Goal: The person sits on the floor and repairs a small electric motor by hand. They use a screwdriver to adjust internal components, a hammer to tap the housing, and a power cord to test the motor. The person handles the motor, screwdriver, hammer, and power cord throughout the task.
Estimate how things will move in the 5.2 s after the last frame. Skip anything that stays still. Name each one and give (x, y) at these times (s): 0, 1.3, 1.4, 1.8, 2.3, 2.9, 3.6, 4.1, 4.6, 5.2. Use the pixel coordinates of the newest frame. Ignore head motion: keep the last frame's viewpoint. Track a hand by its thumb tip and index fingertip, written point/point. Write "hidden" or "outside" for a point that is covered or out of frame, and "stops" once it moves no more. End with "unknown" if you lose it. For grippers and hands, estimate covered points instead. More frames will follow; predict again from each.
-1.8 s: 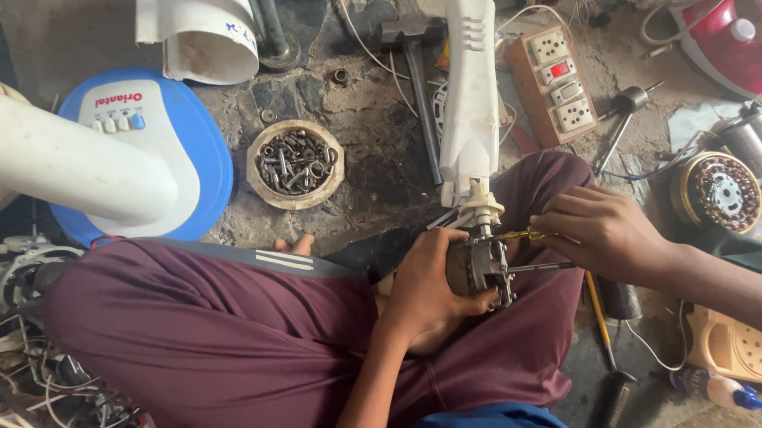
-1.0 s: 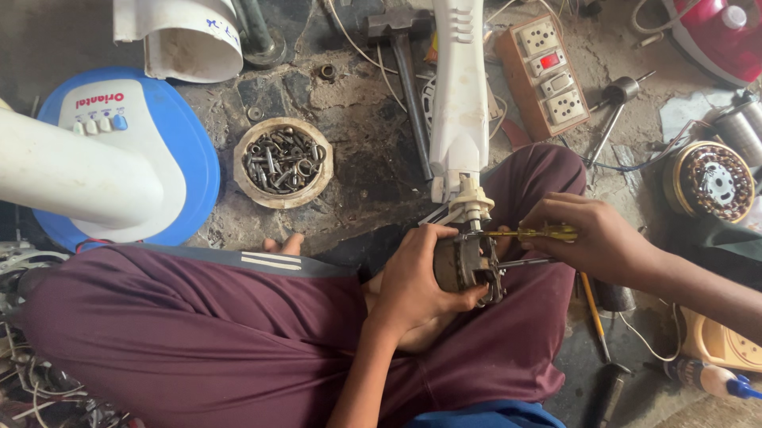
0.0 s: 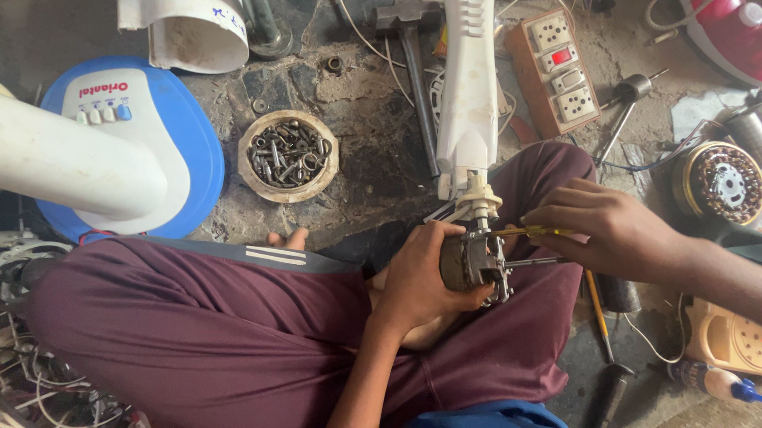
fan motor with white plastic arm: (473, 259) (474, 255) (475, 256) (479, 260) (471, 261) (455, 267) (497, 228) (489, 222) stops
yellow-handled screwdriver: (532, 231) (519, 221) (518, 225) (531, 226) (570, 249) (557, 274) (585, 255) (587, 251) (589, 252) (561, 251)
left hand: (489, 291)/(457, 230) (487, 285)/(457, 229) (486, 285)/(456, 229) (490, 292)/(461, 227) (468, 314)/(453, 224) (449, 315)/(437, 228) (492, 266)/(494, 184) (484, 260)/(481, 180) (495, 266)/(488, 187) (499, 257)/(486, 190)
right hand: (541, 244)/(527, 221) (545, 226)/(528, 205) (547, 228)/(529, 211) (516, 211)/(539, 223) (594, 278)/(582, 255) (569, 272)/(583, 249) (588, 256)/(620, 238) (584, 254)/(615, 241) (583, 251)/(606, 231) (568, 265)/(573, 241)

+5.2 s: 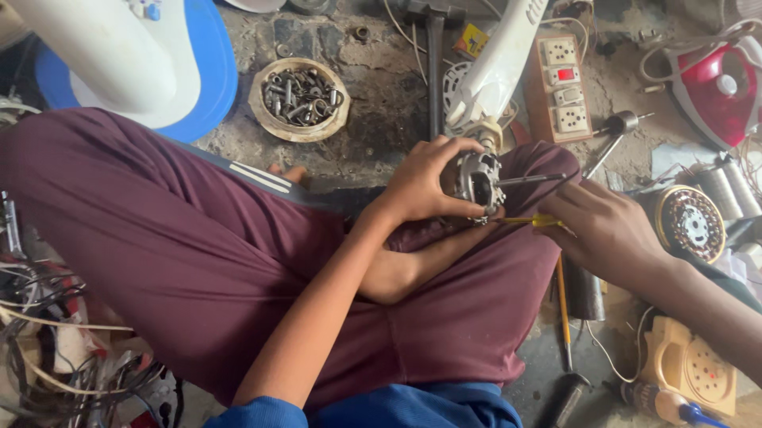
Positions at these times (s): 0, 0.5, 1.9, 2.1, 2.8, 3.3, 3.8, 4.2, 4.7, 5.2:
yellow-handled screwdriver: (537, 220) (519, 219) (541, 224) (529, 224) (534, 225) (526, 223) stops
right hand: (541, 233)/(549, 211) (533, 221)/(544, 208) (541, 232)/(556, 210) (536, 224)/(550, 221) (547, 231)/(544, 216) (529, 238)/(539, 238) (539, 233)/(543, 220) (548, 233)/(543, 211) (546, 235)/(542, 213) (558, 235)/(541, 215)

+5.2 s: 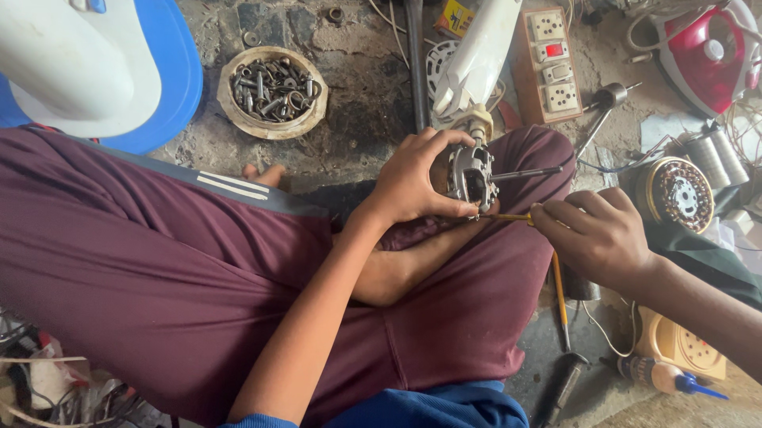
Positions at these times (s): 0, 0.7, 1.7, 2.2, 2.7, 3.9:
yellow-handled screwdriver: (523, 218) (517, 224) (516, 321) stops
short dark metal pipe: (581, 284) (581, 284) (581, 284) (581, 284) (608, 261) (460, 320)
left hand: (473, 214)/(470, 144) (471, 219)/(466, 149) (468, 222)/(469, 148) (472, 221)/(479, 144) (457, 227)/(470, 136) (463, 225)/(466, 140)
right hand: (551, 229)/(533, 211) (531, 221)/(534, 222) (544, 178)/(544, 174) (537, 178)/(534, 174) (567, 293)/(580, 275) (486, 305)/(489, 268)

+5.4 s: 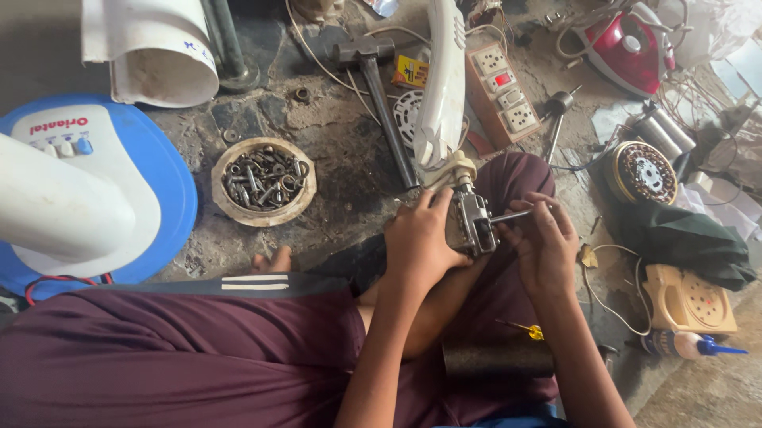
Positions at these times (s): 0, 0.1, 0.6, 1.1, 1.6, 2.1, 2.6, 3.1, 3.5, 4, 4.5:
fan motor with white plastic arm: (472, 221) (471, 221) (472, 221) (471, 219) (473, 220) (419, 200) (341, 191) (342, 189) (346, 186) (356, 171) (353, 167)
yellow-handled screwdriver: (531, 331) (531, 331) (531, 331) (531, 331) (531, 331) (506, 310) (560, 269) (553, 258) stops
left hand: (466, 262)/(446, 188) (465, 262)/(446, 189) (461, 262)/(446, 188) (463, 261)/(447, 187) (464, 262)/(448, 189) (415, 243)/(392, 175) (308, 214)/(314, 199) (290, 209)/(311, 191) (297, 204)/(313, 189) (398, 213)/(325, 174) (382, 208)/(311, 191)
right hand: (543, 208)/(531, 201) (542, 208)/(532, 201) (541, 206)/(538, 204) (540, 204)/(537, 203) (544, 205)/(535, 206) (521, 323)/(512, 303) (554, 242)/(568, 238) (390, 144)/(366, 157) (382, 144)/(361, 157) (382, 129)/(353, 133) (463, 105)/(461, 104)

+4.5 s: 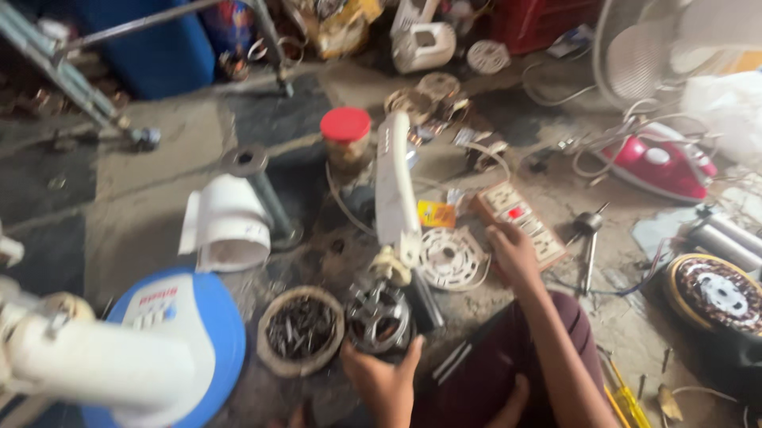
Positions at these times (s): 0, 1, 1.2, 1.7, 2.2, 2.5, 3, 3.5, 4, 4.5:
fan motor with white plastic arm: (380, 315) (382, 338) stops
white power cord: (481, 277) (481, 277) (481, 277) (478, 278) (538, 359) (557, 323) (568, 379) outside outside outside
left hand: (418, 345)/(351, 334) (399, 358)/(369, 354) (392, 358)/(370, 359) (361, 349)/(346, 364) (511, 241)/(523, 257) (519, 299)/(525, 336) (546, 278)/(540, 276) (532, 279)/(532, 277) (537, 284)/(534, 285) (540, 286)/(536, 287)
right hand: (494, 234)/(494, 230) (425, 234)/(412, 223) (417, 239)/(420, 230) (506, 213)/(508, 210) (557, 381)/(549, 355) (588, 258)/(580, 246) (542, 290)/(532, 277) (572, 282)/(552, 266) (554, 279)/(560, 265) (550, 285)/(552, 272)

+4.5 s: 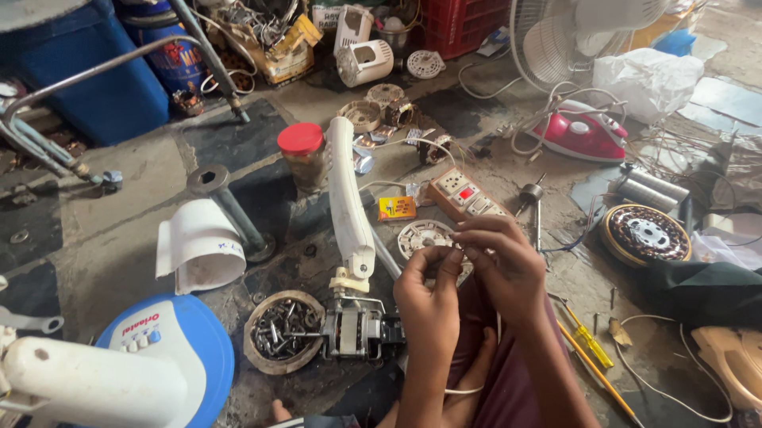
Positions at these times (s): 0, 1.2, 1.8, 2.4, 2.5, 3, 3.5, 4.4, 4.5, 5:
white power cord: (469, 391) (516, 381) (549, 404) (544, 399) (549, 389) (573, 342) (540, 383) (543, 373) (547, 376) (517, 327)
left hand: (458, 253)/(457, 256) (489, 265)/(481, 259) (441, 407)/(450, 410) outside outside outside outside (466, 426)/outside (465, 423)/outside (435, 365)/(410, 359)
right hand: (465, 250)/(462, 237) (552, 229)/(550, 228) (542, 235)/(541, 237) (532, 230)/(534, 226) (526, 229)/(532, 222) (513, 222)/(521, 211) (511, 242)/(511, 229) (513, 228)/(514, 219) (515, 231)/(517, 222) (508, 235)/(507, 235)

